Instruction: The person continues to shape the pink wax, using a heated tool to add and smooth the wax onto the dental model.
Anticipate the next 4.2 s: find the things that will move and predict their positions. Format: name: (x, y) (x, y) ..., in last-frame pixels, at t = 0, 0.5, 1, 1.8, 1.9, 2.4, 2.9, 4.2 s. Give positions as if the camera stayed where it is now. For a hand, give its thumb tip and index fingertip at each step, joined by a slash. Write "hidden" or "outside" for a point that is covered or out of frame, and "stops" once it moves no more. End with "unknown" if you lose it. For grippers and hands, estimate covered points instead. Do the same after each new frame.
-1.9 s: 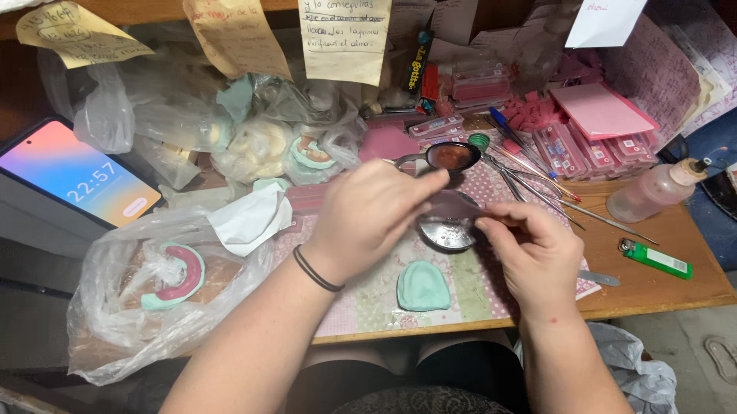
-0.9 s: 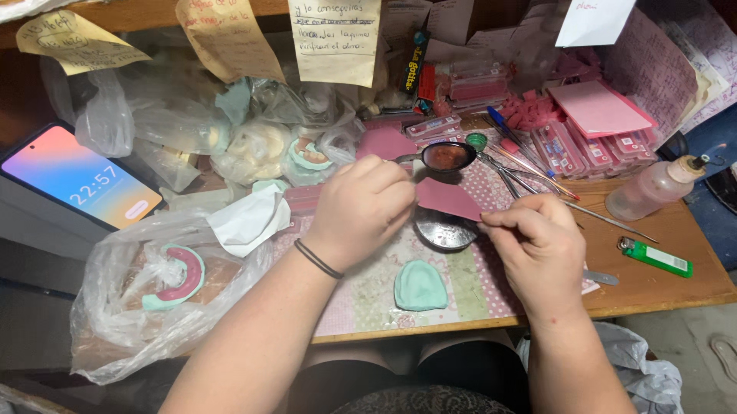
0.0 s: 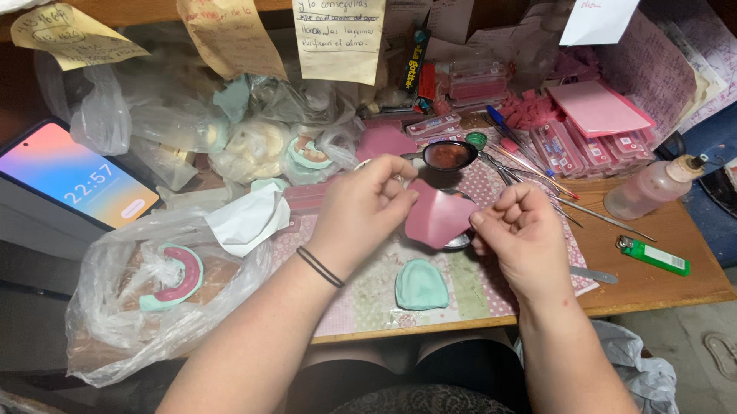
pink wax sheet: (439, 215) (464, 210) (465, 205) (441, 219) (439, 222) (443, 200) (479, 211) (430, 280)
left hand: (409, 197)/(413, 177) (431, 205)/(435, 202) (425, 201)/(416, 211) (412, 197)/(409, 189) (411, 200)/(408, 190) (420, 188)/(431, 163) (441, 213)/(440, 214) (397, 297)/(392, 308)
right hand: (472, 216)/(497, 204) (497, 219)/(503, 215) (513, 219)/(510, 214) (478, 214)/(505, 208) (475, 213)/(505, 210) (476, 216)/(489, 203) (520, 212)/(524, 212) (473, 305)/(461, 299)

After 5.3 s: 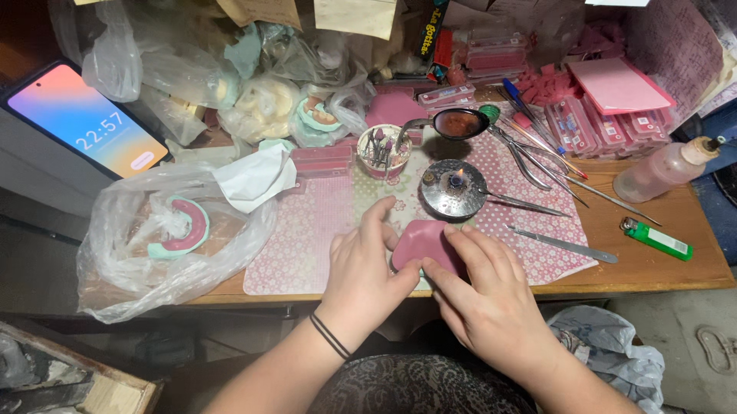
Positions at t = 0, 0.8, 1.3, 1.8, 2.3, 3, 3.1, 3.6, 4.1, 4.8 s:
pink wax sheet: (424, 245) (456, 255) (451, 274) (451, 258) (443, 263) (435, 282) (429, 272) (415, 249) (423, 237) (422, 234)
mint green dental model: (423, 273) (438, 246) (436, 285) (442, 274) (446, 278) (427, 255) (420, 244) (405, 227) (401, 226) (399, 224)
squeeze bottle alcohol torch: (661, 170) (661, 170) (661, 170) (661, 170) (661, 170) (661, 170) (661, 170) (667, 174) (473, 255) (470, 256)
left hand: (419, 263)/(392, 202) (426, 262)/(426, 210) (431, 254)/(428, 217) (423, 281)/(444, 265) (438, 292)/(442, 260) (437, 272)/(442, 256) (437, 268)/(433, 246) (414, 243)/(418, 229) (411, 249)/(421, 207) (411, 246)/(418, 202)
right hand: (437, 293)/(427, 263) (441, 265)/(444, 237) (447, 254)/(449, 244) (481, 255)/(466, 214) (448, 292)/(445, 261) (450, 287)/(443, 278) (474, 271)/(481, 258) (626, 183)/(677, 173) (453, 284)/(478, 230) (456, 281)/(469, 238)

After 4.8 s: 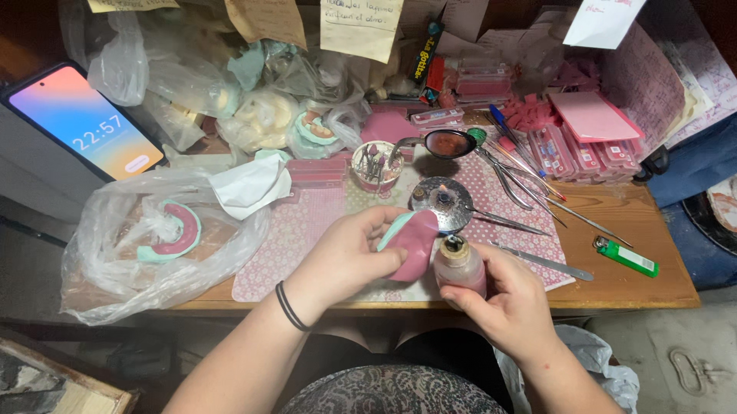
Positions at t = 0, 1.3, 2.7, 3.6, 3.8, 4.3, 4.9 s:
pink wax sheet: (413, 245) (414, 260) (434, 302) (446, 302) (438, 288) (433, 294) (430, 315)
mint green dental model: (394, 232) (399, 237) (424, 310) (434, 315) (430, 300) (430, 305) (437, 321)
squeeze bottle alcohol torch: (459, 267) (633, 197) stops
left hand: (403, 256)/(411, 214) (406, 245)/(417, 226) (426, 316)/(438, 285) (430, 297)/(437, 299) (426, 305)/(441, 271) (440, 314)/(441, 272) (442, 329)/(445, 297)
right hand: (444, 292)/(458, 251) (609, 210)/(635, 192) (434, 326)/(442, 291) (450, 297)/(437, 293) (458, 290)/(435, 280) (445, 310)/(434, 287) (448, 329)/(443, 305)

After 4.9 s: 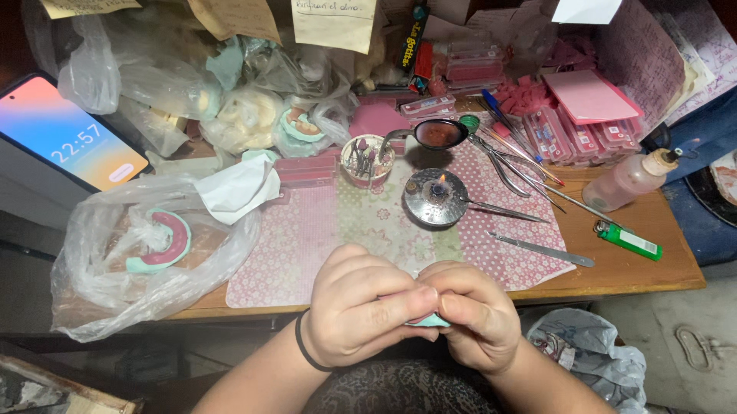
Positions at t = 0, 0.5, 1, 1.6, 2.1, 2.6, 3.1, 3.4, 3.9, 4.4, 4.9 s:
pink wax sheet: (421, 315) (441, 305) (433, 298) (426, 320) (414, 239) (406, 218) (409, 223) (405, 222) (419, 228) (413, 246) (403, 249)
mint green dental model: (428, 321) (434, 320) (442, 306) (407, 331) (407, 261) (382, 216) (385, 220) (382, 216) (422, 244) (407, 265) (413, 280)
squeeze bottle alcohol torch: (628, 181) (628, 181) (628, 181) (628, 181) (623, 190) (455, 256) (455, 255) (471, 252) (475, 256) (586, 212) (627, 183)
left hand: (434, 329)/(435, 296) (441, 328)/(434, 296) (438, 303)/(419, 287) (429, 314)/(449, 267) (403, 249)/(390, 231) (411, 253)/(376, 230) (415, 258)/(379, 233) (408, 258)/(372, 230) (419, 263)/(386, 234) (401, 252)/(387, 233) (401, 246)/(391, 205)
right hand: (442, 328)/(435, 304) (452, 332)/(450, 301) (440, 292)/(432, 273) (525, 256)/(523, 241) (586, 192)/(638, 173) (434, 281)/(458, 232) (431, 279)/(460, 230) (449, 269)/(476, 229) (445, 278)/(473, 231) (549, 223)/(591, 192) (607, 194)/(626, 169)

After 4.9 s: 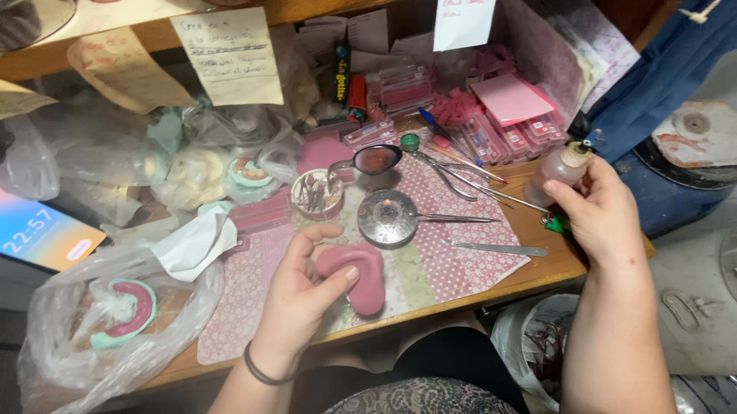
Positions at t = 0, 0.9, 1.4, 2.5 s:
pink wax sheet: (358, 275) (369, 322) (373, 322) (374, 337)
mint green dental model: (370, 304) (382, 336) (383, 327) (389, 337)
squeeze bottle alcohol torch: (557, 173) (518, 189) stops
left hand: (355, 272)/(340, 234) (349, 282)/(361, 256) (374, 354)/(383, 301) (372, 349)/(375, 321)
right hand: (546, 184)/(558, 158) (390, 324)/(373, 300) (387, 345)/(386, 300) (395, 347)/(386, 317)

